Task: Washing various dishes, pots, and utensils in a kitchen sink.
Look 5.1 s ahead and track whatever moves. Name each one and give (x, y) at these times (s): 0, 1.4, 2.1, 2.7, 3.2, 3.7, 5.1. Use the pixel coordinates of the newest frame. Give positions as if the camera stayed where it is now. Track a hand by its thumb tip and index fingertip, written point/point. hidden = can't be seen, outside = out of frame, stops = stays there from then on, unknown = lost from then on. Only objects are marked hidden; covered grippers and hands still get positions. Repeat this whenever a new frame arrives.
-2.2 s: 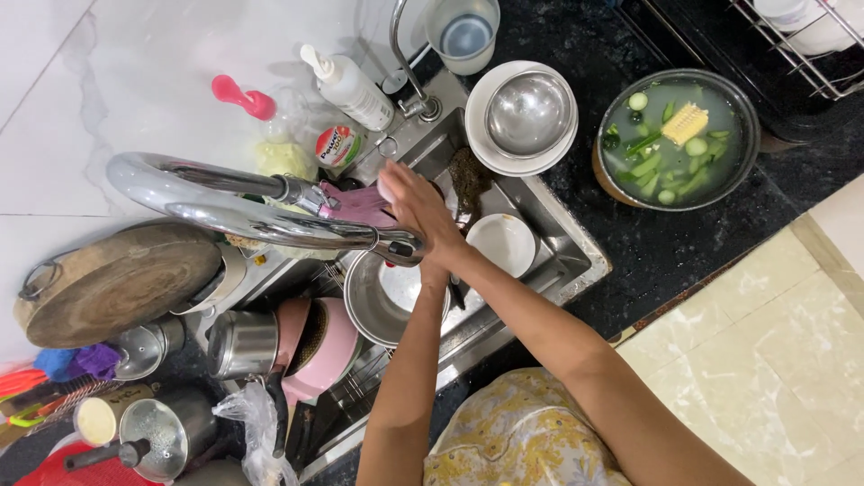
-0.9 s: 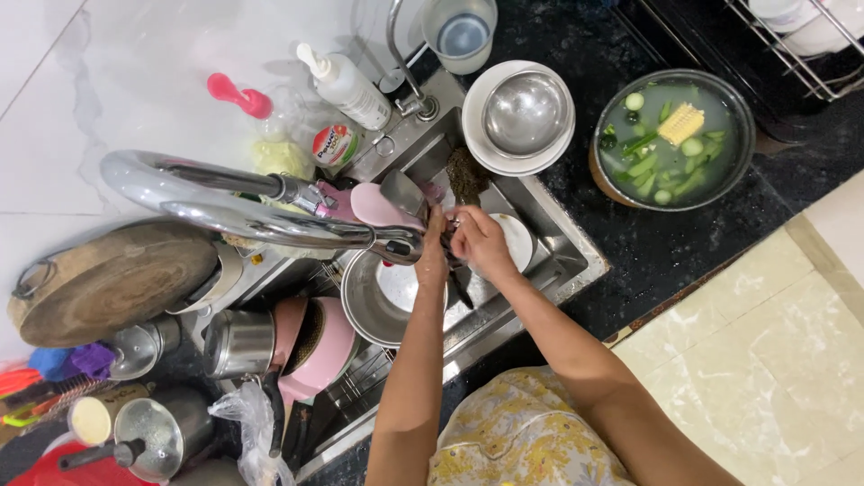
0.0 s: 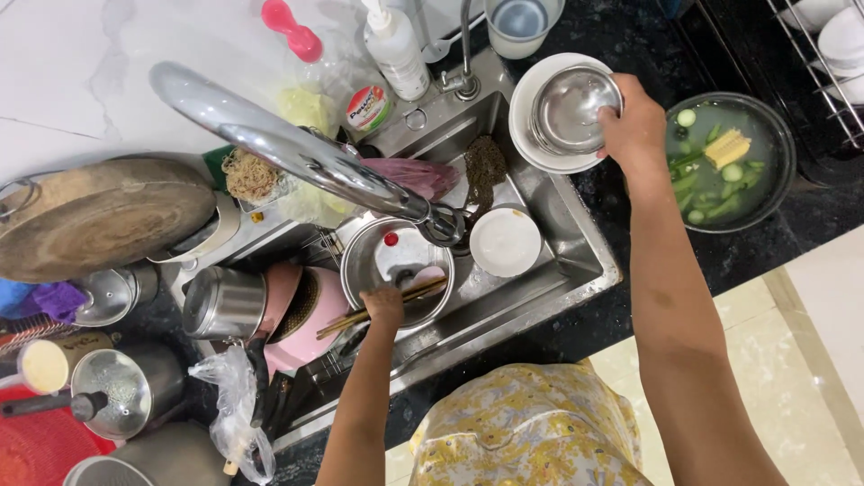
bunch of utensils (chopsticks, ladle, pink rice paddle): (389, 300) (367, 279) stops
small steel bowl: (578, 108) (505, 257) (482, 212) (475, 209) (435, 257) (400, 299) (398, 305)
steel bowl: (553, 128) (553, 128) (553, 128) (553, 128) (579, 121) (475, 190) (465, 214)
left hand: (395, 301)/(388, 293) (479, 210)/(467, 168) (458, 228)/(445, 197) (452, 214)/(456, 206) (444, 212)/(443, 201) (392, 284)/(388, 280) (451, 194)/(457, 184)
right hand: (600, 114)/(608, 83) (522, 264)/(524, 270) (489, 211)/(492, 201) (495, 217)/(494, 185) (610, 122)/(629, 97) (520, 177)/(528, 145) (510, 227)/(498, 200)

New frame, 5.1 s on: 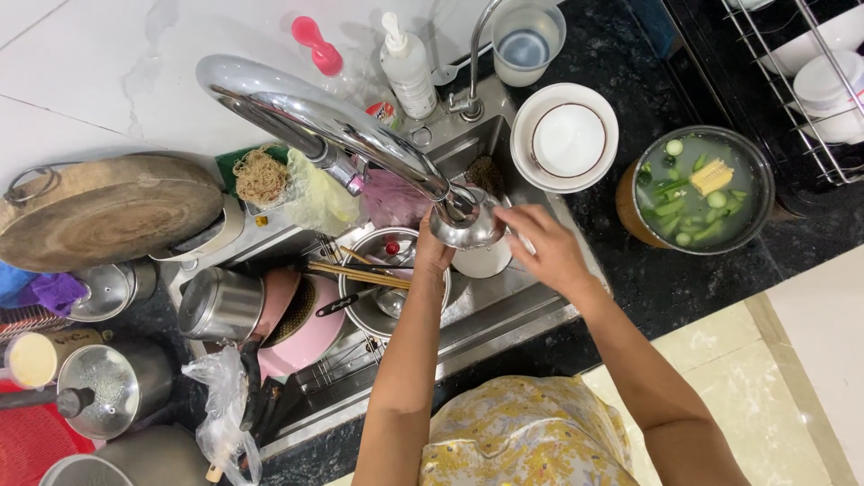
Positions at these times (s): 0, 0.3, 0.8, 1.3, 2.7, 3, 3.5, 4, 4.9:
steel bowl: (467, 220) (440, 236) (397, 313) (393, 304) hidden hidden hidden hidden hidden
small white bowl with brown rim: (568, 139) (571, 139) (522, 176) (481, 239) (398, 310) stops
white ceramic bowl: (564, 136) (564, 136) (564, 136) (564, 136) (559, 146) (522, 181) (491, 222) (474, 231) (494, 225)
left hand: (450, 204)/(456, 195) (423, 237)/(422, 225) (378, 310)/(377, 309) (451, 234)/(449, 226) (389, 308)/(381, 299) (387, 302)/(376, 297) (455, 231)/(466, 226) (451, 241)/(454, 235) (466, 254)/(460, 217)
right hand: (509, 235)/(499, 208) (558, 179)/(563, 153) (530, 217)/(532, 217) (489, 272)/(489, 265) (554, 184)/(556, 175) (527, 231)/(528, 221) (505, 264)/(500, 244) (511, 216)/(508, 200) (505, 204)/(500, 186)

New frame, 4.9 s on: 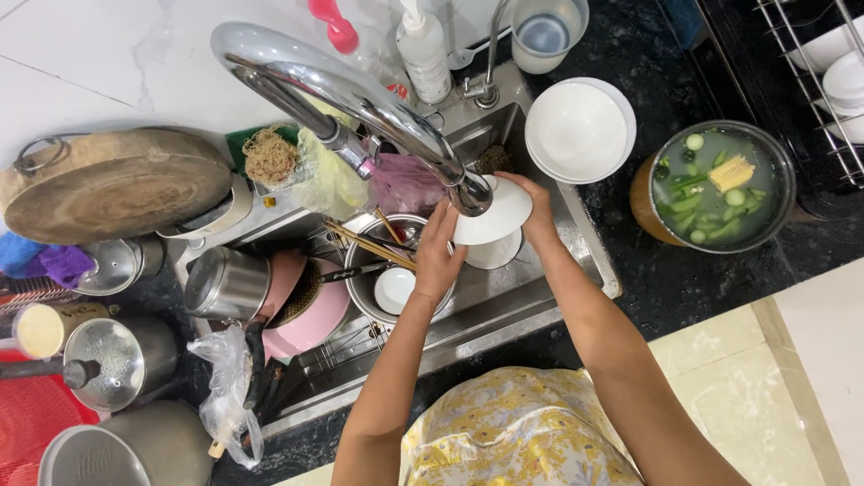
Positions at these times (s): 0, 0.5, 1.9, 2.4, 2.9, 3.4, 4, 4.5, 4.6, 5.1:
white ceramic bowl: (490, 211) (480, 222) (471, 234) (467, 240) (441, 249) (476, 280) (467, 265) (476, 278) (467, 262) (472, 269)
tan fibrous scrubber: (269, 157) (269, 157) (269, 157) (271, 183) (461, 263) (476, 239) (480, 276) (487, 251) (485, 271) (479, 229)
left hand: (461, 238)/(456, 201) (435, 215)/(455, 213) (443, 230)/(434, 220) (448, 249)/(444, 233) (400, 229)/(428, 226) (445, 240)/(465, 247) (443, 235)/(460, 252) (459, 237)/(460, 253) (450, 230)/(461, 244) (447, 228)/(456, 240)
right hand: (501, 191)/(496, 173) (503, 212)/(500, 185) (363, 224)/(352, 211) (277, 177)/(257, 168) (469, 268)/(453, 244) (456, 226)/(460, 207) (471, 279)/(464, 258) (479, 249)/(476, 236) (466, 278)/(465, 259) (474, 225)/(469, 220)

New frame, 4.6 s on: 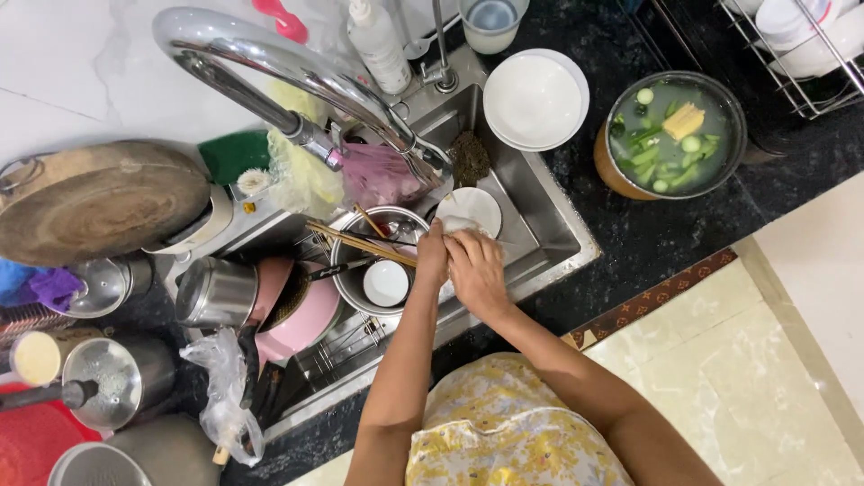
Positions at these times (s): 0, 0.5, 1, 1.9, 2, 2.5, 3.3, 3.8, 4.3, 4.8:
white ceramic bowl: (459, 247) (464, 254) (458, 251) (468, 248) (470, 243) (452, 213) (472, 207) (457, 209) (474, 207) (487, 192)
tan fibrous scrubber: (473, 252) (468, 213) (473, 256) (472, 212) (490, 208) (491, 258) (262, 165) stops
left hand: (438, 216)/(452, 230) (435, 215)/(447, 227) (432, 213)/(446, 224) (443, 208)/(444, 229) (446, 210)/(452, 233) (413, 190)/(429, 212) (438, 195)/(448, 200) (433, 194)/(449, 196) (425, 194)/(424, 185) (464, 204)/(487, 176)
right hand: (449, 257)/(447, 238) (457, 207)/(453, 203) (456, 268)/(456, 222) (462, 206)/(456, 204) (480, 192)/(467, 196) (485, 239)/(483, 233) (202, 202)/(174, 158) (464, 239)/(473, 183) (495, 194)/(495, 190) (481, 194)/(479, 188)

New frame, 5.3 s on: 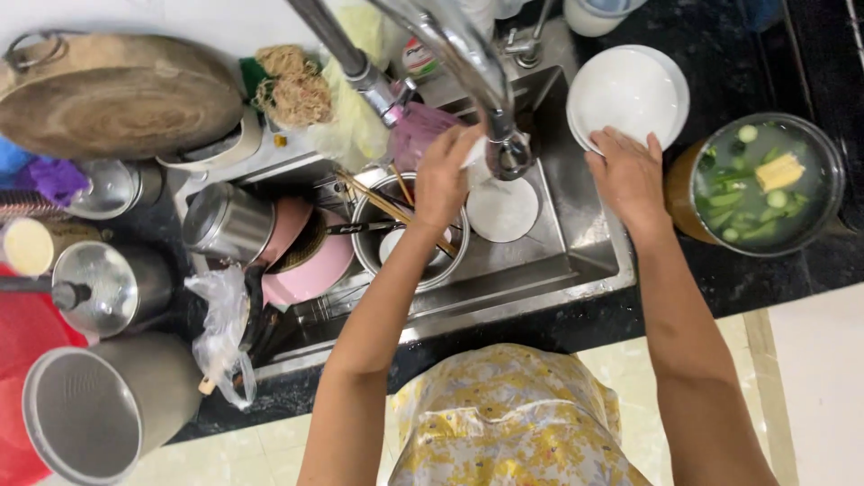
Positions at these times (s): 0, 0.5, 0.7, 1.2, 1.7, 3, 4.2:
white ceramic bowl: (471, 151) (390, 245) (395, 251) (403, 249) (405, 249) (405, 249) hidden
white ceramic bowl: (624, 100) (590, 113) (540, 153) (504, 174) (513, 173) (513, 145) (409, 250)
large bluish-white bowl: (657, 88) (657, 88) (657, 88) (657, 88) (657, 88) (636, 110) (503, 187)
left hand: (466, 154)/(478, 132) (363, 234)/(358, 224) (370, 239)/(365, 229) (374, 246)/(367, 233) (490, 200)/(494, 156) (516, 175)/(525, 182) (382, 253)/(379, 262)
right hand: (591, 154)/(596, 131) (577, 163)/(590, 159) (543, 182)/(552, 178) (536, 149)/(524, 147) (550, 151)/(527, 150) (638, 154)/(641, 151) (532, 211)/(517, 215)

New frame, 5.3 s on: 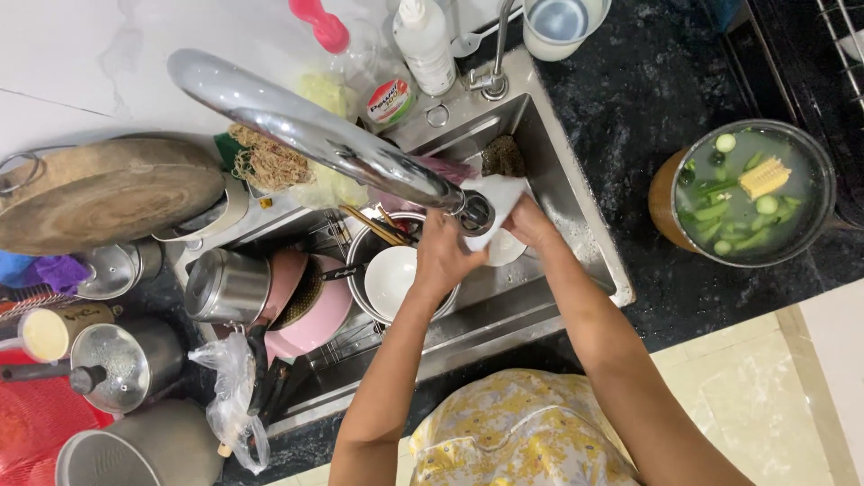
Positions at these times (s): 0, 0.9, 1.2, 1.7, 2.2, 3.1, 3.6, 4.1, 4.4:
large bluish-white bowl: (490, 208) (482, 212) (491, 215) (471, 212) (458, 201) (452, 196) (442, 194) (451, 197) (453, 210)
small white plate: (504, 246) hidden hidden (509, 259) (394, 317) (375, 303) (411, 293) (500, 255) (494, 254)
left hand: (487, 247)/(470, 213) (429, 222)/(439, 210) (447, 229)/(455, 214) (432, 228)/(442, 211) (427, 220)/(433, 196) (418, 211)/(427, 187) (404, 212)/(422, 199) (413, 218)/(426, 203) (413, 229)/(423, 216)
right hand: (494, 199)/(483, 187) (517, 229)/(528, 229) (514, 230)/(522, 221) (542, 237)/(544, 244) (432, 292)/(432, 277) (408, 276)/(408, 262) (451, 276)/(446, 258) (533, 254)/(531, 225) (521, 241)/(518, 214)

